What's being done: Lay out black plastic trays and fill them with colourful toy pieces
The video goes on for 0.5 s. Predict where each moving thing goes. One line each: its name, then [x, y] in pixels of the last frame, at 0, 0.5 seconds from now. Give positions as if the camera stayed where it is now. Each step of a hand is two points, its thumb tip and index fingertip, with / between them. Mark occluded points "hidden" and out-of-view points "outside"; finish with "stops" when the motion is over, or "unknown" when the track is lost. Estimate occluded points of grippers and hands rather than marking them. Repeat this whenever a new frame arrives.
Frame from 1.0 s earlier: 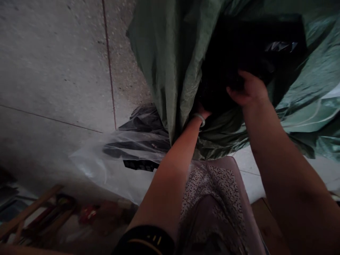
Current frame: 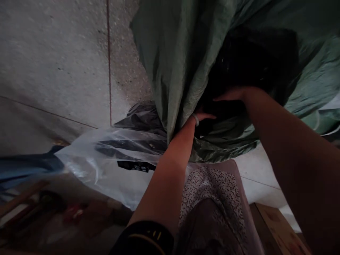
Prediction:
bunch of black plastic trays: [244, 67] [235, 40]
left hand: [216, 118]/[209, 105] [212, 112]/[213, 86]
right hand: [215, 101]/[217, 92] [221, 69]/[225, 69]

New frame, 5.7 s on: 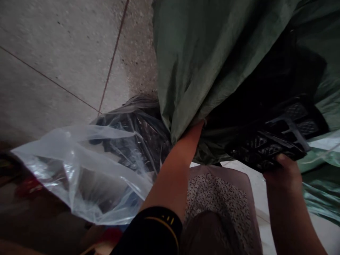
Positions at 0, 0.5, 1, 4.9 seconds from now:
bunch of black plastic trays: [277, 135] [284, 143] [306, 169] hidden
right hand: [274, 151]/[272, 135] [281, 160]/[278, 146] [308, 189]/[302, 167] unknown

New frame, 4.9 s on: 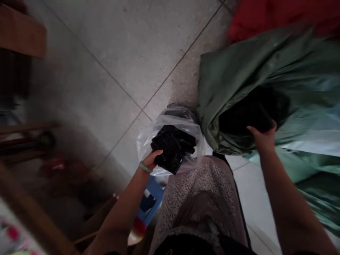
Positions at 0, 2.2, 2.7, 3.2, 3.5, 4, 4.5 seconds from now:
green woven sack: [255, 96] [255, 96] [255, 96] [255, 96] [255, 96] [255, 96] [251, 83]
bunch of black plastic trays: hidden hidden [215, 110] [219, 118] [163, 146] hidden hidden

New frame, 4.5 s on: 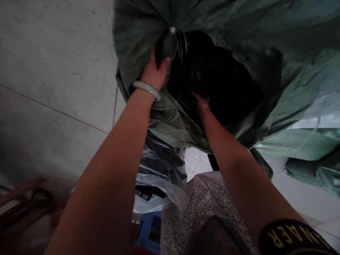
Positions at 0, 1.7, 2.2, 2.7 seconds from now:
clear plastic bag: [157, 177] [160, 162] [166, 164] [151, 160]
green woven sack: [207, 67] [95, 200] stops
left hand: [167, 62]/[152, 42] [135, 221]/[130, 220] [132, 205]/[136, 204] unknown
right hand: [194, 93]/[203, 91] [130, 225]/[138, 197] [171, 197]/[179, 188] [130, 210]/[143, 199]

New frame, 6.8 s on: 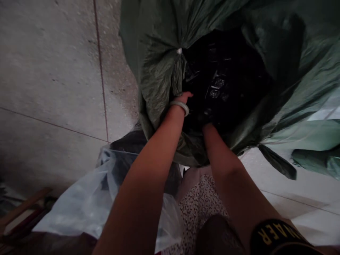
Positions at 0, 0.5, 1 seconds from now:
bunch of black plastic trays: hidden [140, 176] outside
bunch of black plastic trays: hidden [196, 118] [213, 108]

